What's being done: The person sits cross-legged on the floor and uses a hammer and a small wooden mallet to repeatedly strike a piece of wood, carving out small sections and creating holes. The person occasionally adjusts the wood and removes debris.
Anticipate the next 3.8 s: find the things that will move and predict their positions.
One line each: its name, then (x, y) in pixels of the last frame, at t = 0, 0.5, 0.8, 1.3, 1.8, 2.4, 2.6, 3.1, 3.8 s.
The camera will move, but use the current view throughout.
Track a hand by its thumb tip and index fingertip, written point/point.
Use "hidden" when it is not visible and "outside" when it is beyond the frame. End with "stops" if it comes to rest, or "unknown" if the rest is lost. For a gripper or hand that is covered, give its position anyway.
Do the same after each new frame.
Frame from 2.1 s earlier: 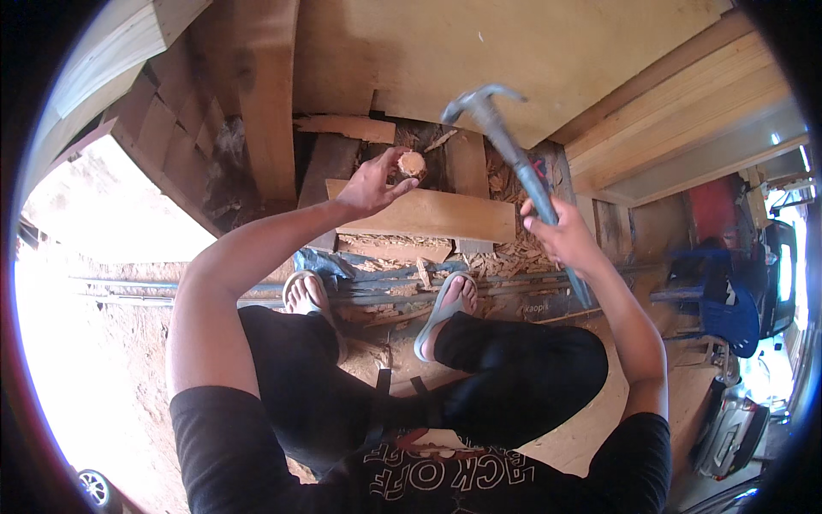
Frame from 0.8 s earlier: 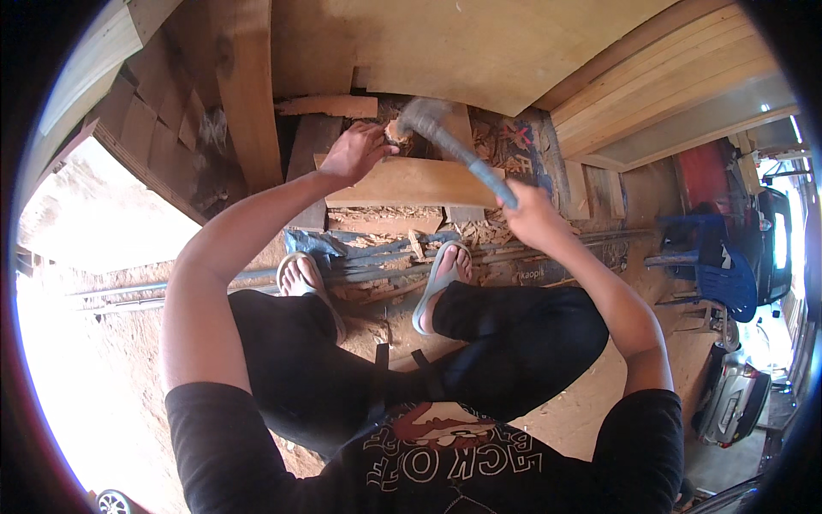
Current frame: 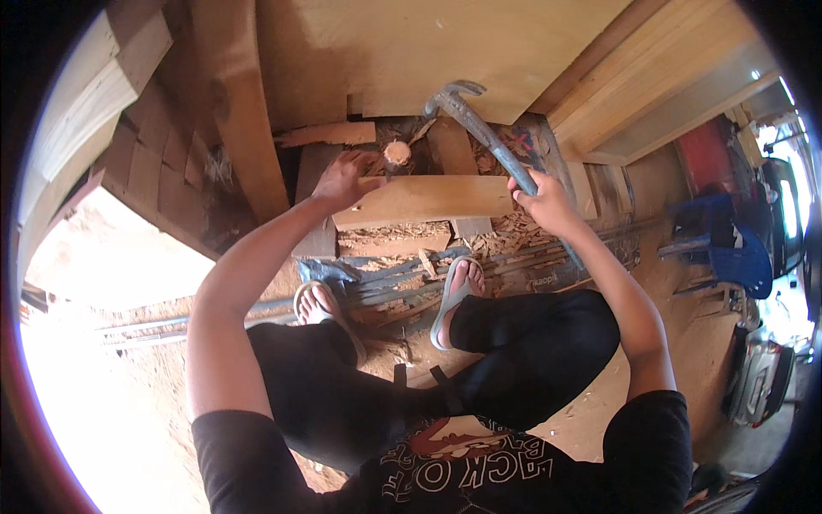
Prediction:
claw hammer with blue handle: (505, 157) (494, 171) (473, 170) (473, 174) (484, 186) stops
left hand: (381, 186)/(372, 157) (351, 231)/(364, 181) (348, 249)/(359, 204) (347, 255)/(350, 207) (343, 254)/(351, 207) (339, 225)/(334, 193) (345, 227)/(345, 204) (335, 243)/(347, 226) (328, 251)/(338, 233)
right hand: (515, 194)/(515, 190) (483, 176)/(486, 181) (489, 192)/(485, 175) (491, 191)/(487, 172) (486, 202)/(492, 190) (485, 186)/(494, 163) (493, 179)/(494, 155) (499, 188)/(494, 173) (492, 189)/(489, 181)

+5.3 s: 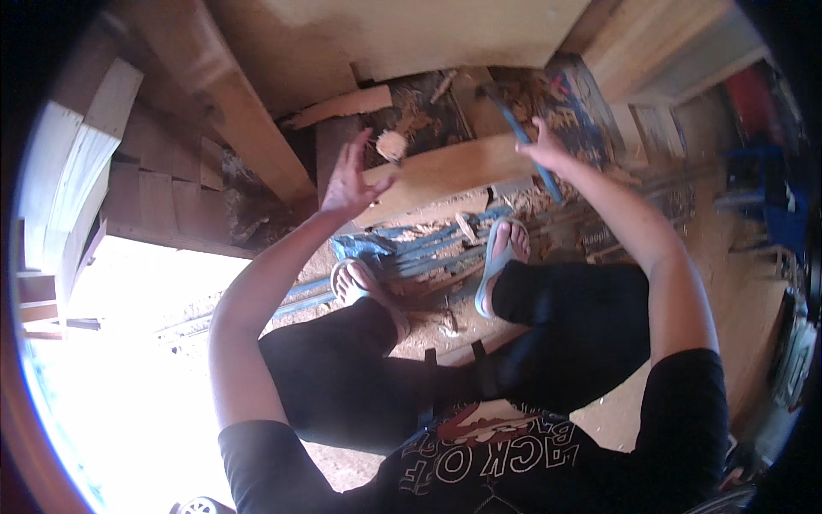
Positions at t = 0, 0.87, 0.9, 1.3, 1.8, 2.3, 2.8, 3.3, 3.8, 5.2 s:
claw hammer with blue handle: (523, 139) (530, 139) (532, 138) (543, 111) (521, 121) (557, 95) (552, 83) (592, 68) (541, 93) (481, 117)
left hand: (394, 178)/(371, 137) (413, 179)/(390, 147) (408, 189)/(381, 147) (380, 226)/(364, 166) (379, 224)/(362, 167) (380, 224)/(363, 171) (381, 222)/(365, 169) (381, 220)/(367, 166) (381, 222)/(359, 168) (380, 222)/(355, 168)
right hand: (516, 147)/(534, 119) (531, 154)/(537, 139) (532, 152)/(538, 140) (556, 154)/(563, 154) (553, 176)/(551, 160) (560, 154)/(559, 154) (564, 153)/(563, 151) (576, 145)/(574, 147) (563, 145)/(559, 138) (352, 156)/(359, 130)

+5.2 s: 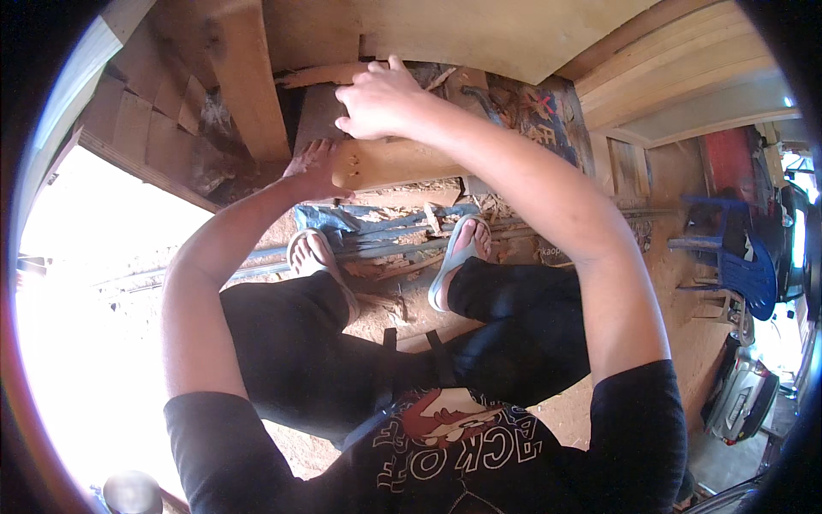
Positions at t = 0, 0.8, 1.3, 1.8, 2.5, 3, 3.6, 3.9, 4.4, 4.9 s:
chisel with wooden handle: hidden (401, 120) (407, 140) (407, 147) (424, 114) (374, 146) (425, 119) (395, 158) (472, 155) (440, 138)
left hand: (350, 197)/(336, 139) (354, 201)/(345, 138) (354, 199)/(343, 140) (353, 202)/(341, 142) (353, 200)/(339, 141) (346, 200)/(341, 145) (351, 200)/(338, 138) (349, 199)/(342, 141) (354, 180)/(342, 137) (360, 135)/(369, 111)
right hand: (346, 122)/(357, 98) (395, 131)/(412, 131) (393, 145)/(396, 147) (416, 157)/(427, 164) (416, 132)/(421, 133) (384, 180)/(386, 163) (420, 134)/(420, 132) (404, 171)/(400, 161) (482, 171)/(467, 146) (451, 149)/(438, 134)

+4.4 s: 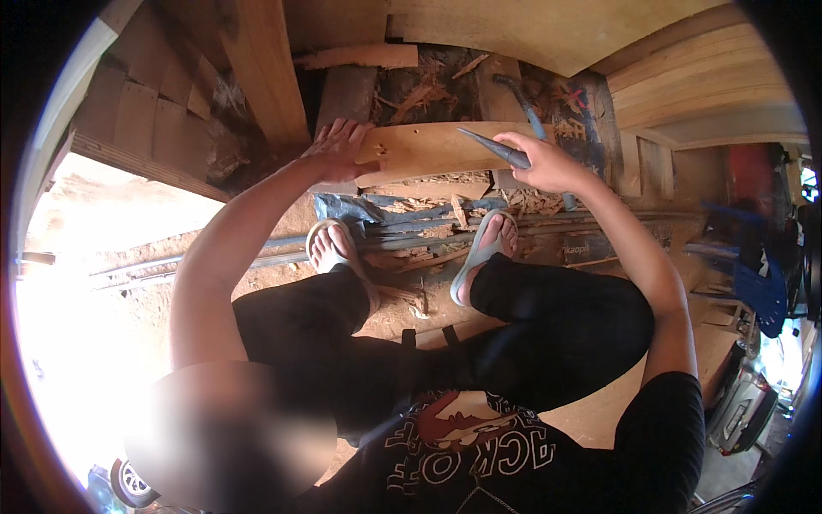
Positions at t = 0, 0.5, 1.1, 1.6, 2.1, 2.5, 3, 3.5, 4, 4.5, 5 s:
claw hammer with blue handle: (534, 125) (534, 125) (534, 125) (534, 125) (534, 125) (543, 138) (543, 138) (542, 139) (551, 138) (563, 104) (563, 100)
chisel with wooden handle: (509, 153) (472, 133) (442, 101) (414, 106) (419, 106) (405, 110) (410, 102) (423, 105) (424, 99) stops
left hand: (379, 170)/(366, 123) (389, 124)/(399, 98) (436, 117)/(428, 86) (432, 112)/(420, 105) (431, 113)/(422, 105) (428, 101)/(416, 106) (432, 97)/(422, 103) (443, 101)/(433, 106) (444, 102)/(435, 103) (445, 98)/(439, 95) (447, 98)/(441, 97)
right hand: (516, 169)/(501, 141) (486, 144)/(472, 127) (425, 110)/(427, 75) (471, 114)/(479, 88) (493, 118)/(497, 97) (546, 151)/(543, 155) (540, 148)/(528, 147) (533, 148)/(531, 148) (542, 178)/(541, 169) (599, 178)/(599, 184) (591, 179)/(590, 182)

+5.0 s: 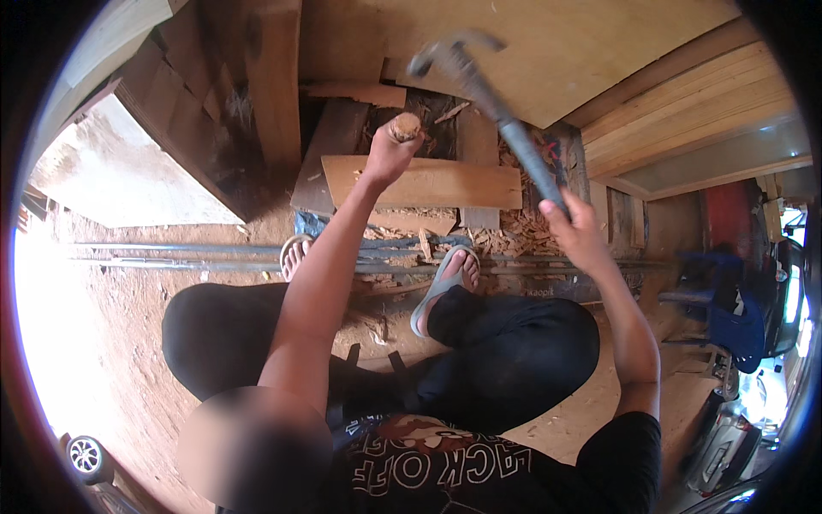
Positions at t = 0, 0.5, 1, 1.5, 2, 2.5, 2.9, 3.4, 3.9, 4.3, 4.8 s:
claw hammer with blue handle: (514, 132) (528, 132) (543, 128) (567, 121) (555, 121) (538, 136) (620, 152) (648, 169) (498, 185) (503, 144) (593, 120)
left hand: (422, 135)/(417, 134) (421, 137)/(418, 135) (423, 136)/(418, 136) (421, 137)/(419, 135) (422, 140)/(418, 139) (399, 140)/(386, 121) outside/(612, 436) outside/(586, 480) (326, 138)/(310, 134) (349, 153)/(342, 155) (349, 155)/(342, 157)
right hand: (540, 205)/(543, 211) (548, 211)/(549, 218) (549, 212)/(552, 214) (563, 202)/(558, 205) (552, 199)/(548, 198) (546, 214)/(548, 220) (582, 220)/(576, 222) (597, 194)/(595, 187) (529, 233)/(533, 227) (533, 210)/(537, 205) (565, 194)/(572, 193)

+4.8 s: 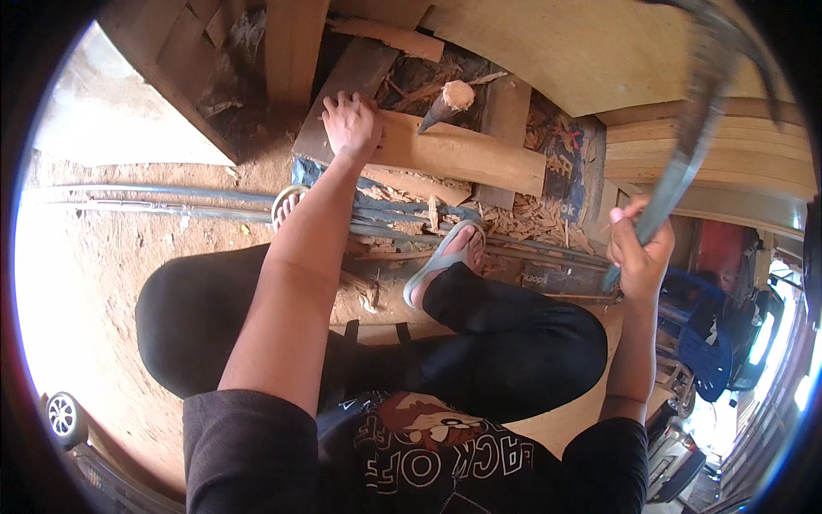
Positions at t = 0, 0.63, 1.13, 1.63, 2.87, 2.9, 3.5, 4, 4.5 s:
claw hammer with blue handle: (681, 167) (732, 171) (581, 144) (542, 151) (555, 160) (562, 154) (558, 152) (612, 164) (729, 188)
right hand: (614, 213)/(620, 214) (660, 209)/(666, 207) (581, 202)/(578, 204) (554, 203)/(553, 206) (575, 212)/(576, 216) (575, 214)/(576, 217) (563, 214)/(565, 217) (582, 206)/(582, 211) (650, 204)/(651, 205)

